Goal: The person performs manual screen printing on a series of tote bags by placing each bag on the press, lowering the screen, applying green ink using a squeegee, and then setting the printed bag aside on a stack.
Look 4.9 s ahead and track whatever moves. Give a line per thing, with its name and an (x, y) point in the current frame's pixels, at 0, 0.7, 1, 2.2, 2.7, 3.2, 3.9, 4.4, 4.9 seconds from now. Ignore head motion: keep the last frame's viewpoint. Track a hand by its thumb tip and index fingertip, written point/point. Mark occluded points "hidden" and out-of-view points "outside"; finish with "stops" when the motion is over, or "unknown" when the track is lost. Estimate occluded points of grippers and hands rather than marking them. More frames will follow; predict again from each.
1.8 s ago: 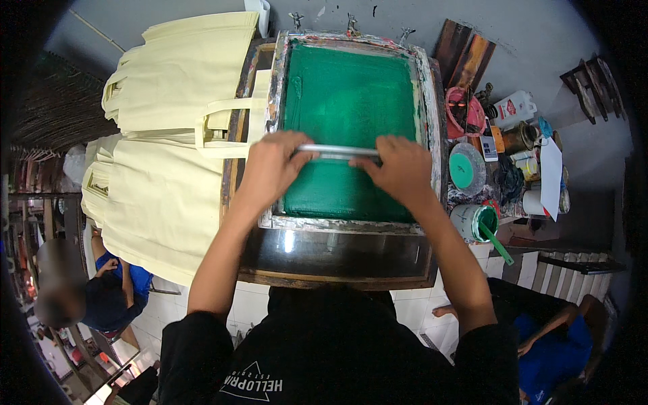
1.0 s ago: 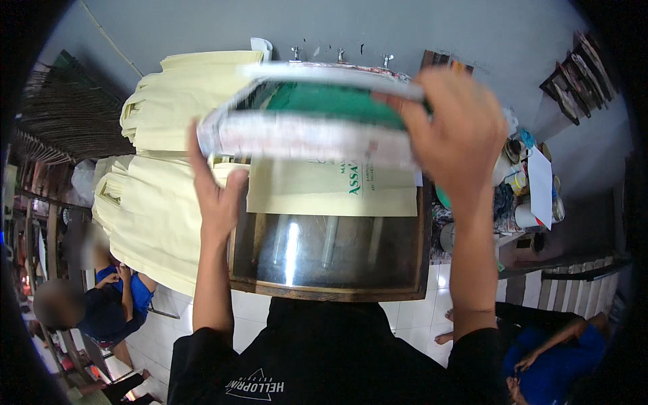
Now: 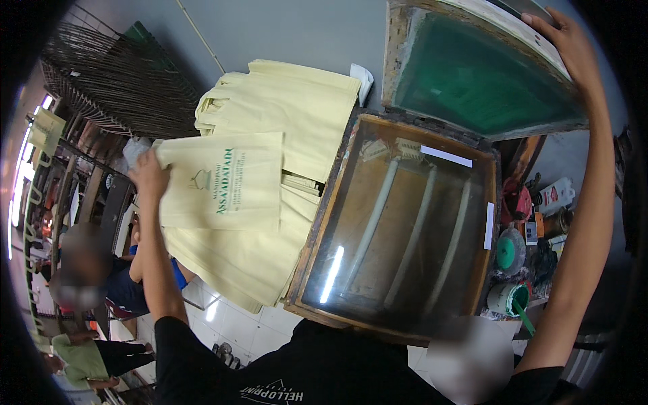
metal squeegee: (518, 9) (533, 14) hidden hidden hidden hidden (422, 261) (431, 147) (433, 145)
green-inked screen frame: (481, 71) (491, 74) (483, 72) (471, 83) (471, 85) (476, 89) (434, 208) (429, 209) (428, 209)
cream tote bag: (221, 182) (133, 224) (133, 224) hidden hidden hidden hidden hidden hidden
cream tote bag: (283, 109) (287, 106) (286, 98) (400, 210) (405, 212) (399, 210) (339, 197) stops
left hand: (172, 168)/(156, 151) (304, 131)/(304, 133) (271, 111)/(272, 117) (478, 215)/(473, 178) (483, 216)/(475, 179) (485, 209)/(473, 170) (394, 290)/(395, 300) (390, 293)/(395, 299) (425, 143)/(423, 126)
right hand: (530, 14)/(543, 12) (531, 18)/(556, 22) (525, 20)/(543, 33) (522, 19)/(531, 13) (518, 15)/(527, 10) (528, 26)/(535, 24) (435, 271)/(455, 269) (444, 155)/(457, 151) (436, 156)/(457, 151)

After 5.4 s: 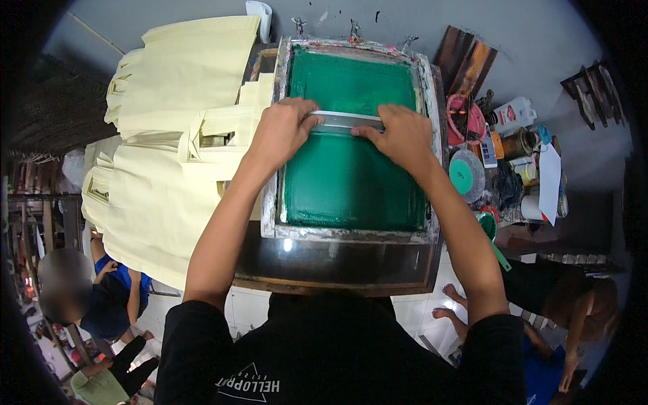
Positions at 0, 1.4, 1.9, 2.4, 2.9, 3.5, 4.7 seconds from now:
metal squeegee: (342, 122) hidden hidden hidden hidden (377, 109) (346, 62)
green-inked screen frame: (351, 142) outside outside outside outside (375, 119) (355, 136)
cream tote bag: (251, 116) (348, 139) (163, 181) (66, 277) (66, 277) (66, 277) hidden
cream tote bag: hidden hidden (334, 149) (331, 147) (334, 147) (250, 142) (250, 142)
left hand: (318, 119)/(313, 111) (269, 149)/(250, 139) (236, 124)/(217, 103) (418, 136)/(400, 94) (421, 136)/(404, 94) (331, 210)/(344, 186) (336, 208)/(346, 192)

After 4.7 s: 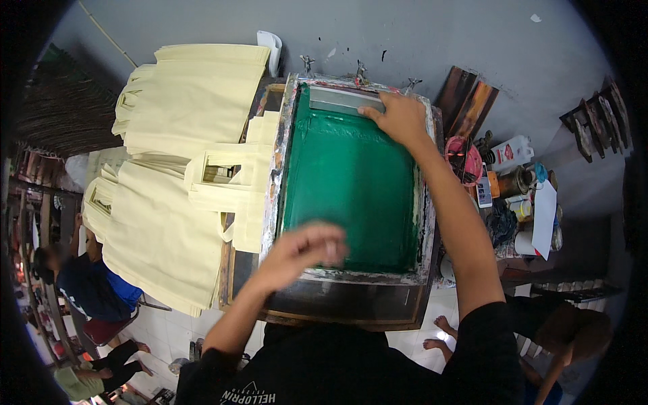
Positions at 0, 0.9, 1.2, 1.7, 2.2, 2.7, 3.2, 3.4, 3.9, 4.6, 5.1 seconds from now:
metal squeegee: (349, 101) (337, 232) (335, 249) (410, 58) hidden hidden hidden hidden hidden (342, 225) (334, 236)
green-inked screen frame: (352, 177) (352, 177) (352, 177) (352, 125) (388, 44) (386, 40) (379, 42) (380, 43) (389, 46) (352, 179) (353, 178)
cream tote bag: (251, 182) (251, 182) (251, 182) (251, 182) (274, 177) (181, 204) stops
cream tote bag: hidden hidden hidden hidden (407, 224) (348, 198) (342, 194) (341, 188) (338, 185) (249, 185) (249, 185)
left hand: (331, 250)/(340, 235) (308, 235)/(305, 225) (302, 282)/(288, 229) (275, 190)/(229, 145) (187, 173)/(173, 172) (411, 182)/(396, 140) (415, 180)/(399, 136) (419, 177)/(402, 133) (424, 173)/(405, 129) (332, 277)/(337, 281) (329, 284)/(333, 289)
right hand: (363, 111)/(384, 106) (355, 239)/(379, 234) (362, 261)/(376, 257) (494, 126)/(508, 110) outside outside outside outside outside (366, 238)/(374, 232) (357, 245)/(369, 242)

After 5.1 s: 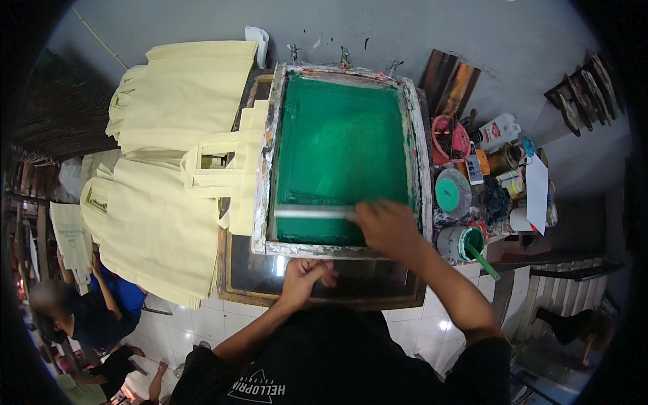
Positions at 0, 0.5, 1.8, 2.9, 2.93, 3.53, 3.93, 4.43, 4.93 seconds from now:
metal squeegee: (329, 213) (337, 84) (330, 229) hidden hidden hidden hidden hidden hidden
green-inked screen frame: (344, 157) (341, 158) (344, 161) (376, 19) (373, 18) (364, 18) (362, 16) (367, 19) (377, 20)
cream tote bag: (243, 170) (243, 170) (243, 170) (288, 158) (262, 160) (181, 178) stops
cream tote bag: hidden hidden hidden (410, 179) (410, 179) (350, 167) (349, 167) (352, 167) (347, 165)
left hand: (327, 264)/(332, 270) (326, 272)/(341, 273) (305, 251)/(298, 218) (183, 152)/(175, 159) (164, 157)/(154, 161) (405, 154)/(381, 114) (388, 140)/(382, 120) (405, 145)/(393, 114) (412, 156)/(396, 119)
right hand: (352, 220)/(365, 217) (356, 88)/(369, 84) (355, 237)/(372, 232) outside outside outside outside outside outside

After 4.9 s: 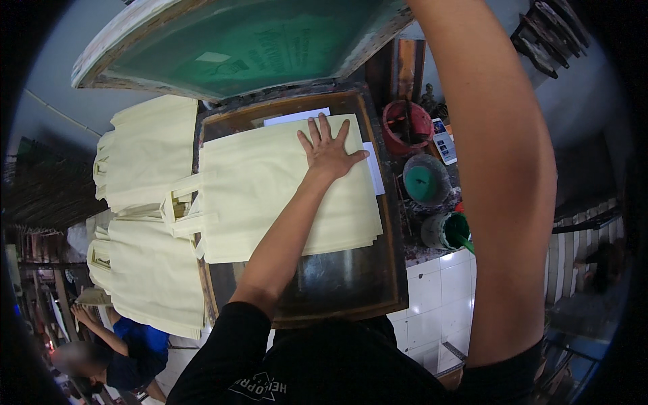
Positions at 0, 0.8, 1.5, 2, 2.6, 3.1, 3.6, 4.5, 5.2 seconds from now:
metal squeegee: hidden (214, 71) (277, 184) (271, 105) (272, 164) (287, 254) (230, 176) hidden hidden
green-inked screen frame: (248, 46) (238, 133) (287, 181) (288, 179) (288, 179) (288, 179) (251, 169) (268, 43) (249, 45)
cream tote bag: (289, 187) (179, 211) (179, 211) (179, 211) (179, 211) (179, 211) (179, 211) (152, 240) (87, 307)
cream tote bag: hidden hidden hidden hidden hidden hidden hidden (260, 202) (288, 188)
left hand: (367, 155)/(343, 122) (300, 174)/(298, 150) (299, 281)/(306, 290) (277, 250)/(288, 246) (250, 170)/(247, 161) (262, 267)/(256, 252) (207, 246)/(139, 214) (169, 202)/(154, 190) (363, 149)/(340, 119)
right hand: outside (271, 85)/(305, 68) (292, 187)/(312, 174) (278, 113)/(303, 95) (285, 173)/(313, 153) (311, 256)/(325, 244) (311, 182)/(310, 161) outside outside

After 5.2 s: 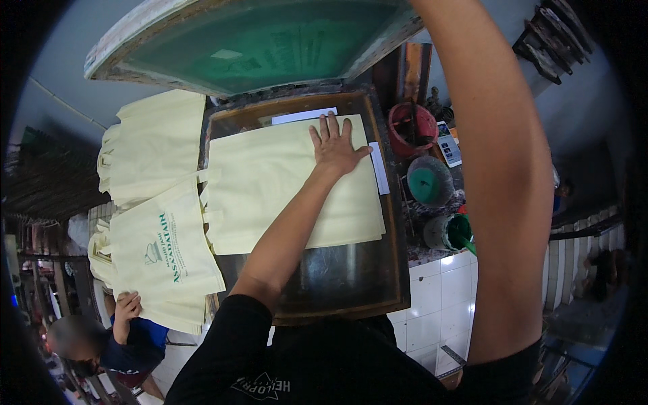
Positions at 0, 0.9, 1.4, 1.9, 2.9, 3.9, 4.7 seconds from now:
metal squeegee: hidden (228, 35) (291, 246) (275, 111) (276, 181) (296, 236) outside
green-inked screen frame: (263, 43) (260, 84) (289, 180) (285, 178) (314, 184) (314, 184) (240, 85)
cream tote bag: (296, 184) (205, 196) (205, 196) (205, 196) (205, 196) (205, 196) (277, 187)
left hand: (369, 149)/(348, 119) (356, 130)/(335, 112) (299, 274)/(307, 281) (292, 283)/(305, 280) (249, 186)/(245, 180) (266, 274)/(231, 232) (226, 200)/(201, 179)
right hand: outside outside (309, 246)/(329, 235) (290, 116)/(303, 100) (290, 192)/(311, 174) (304, 243)/(314, 232) outside

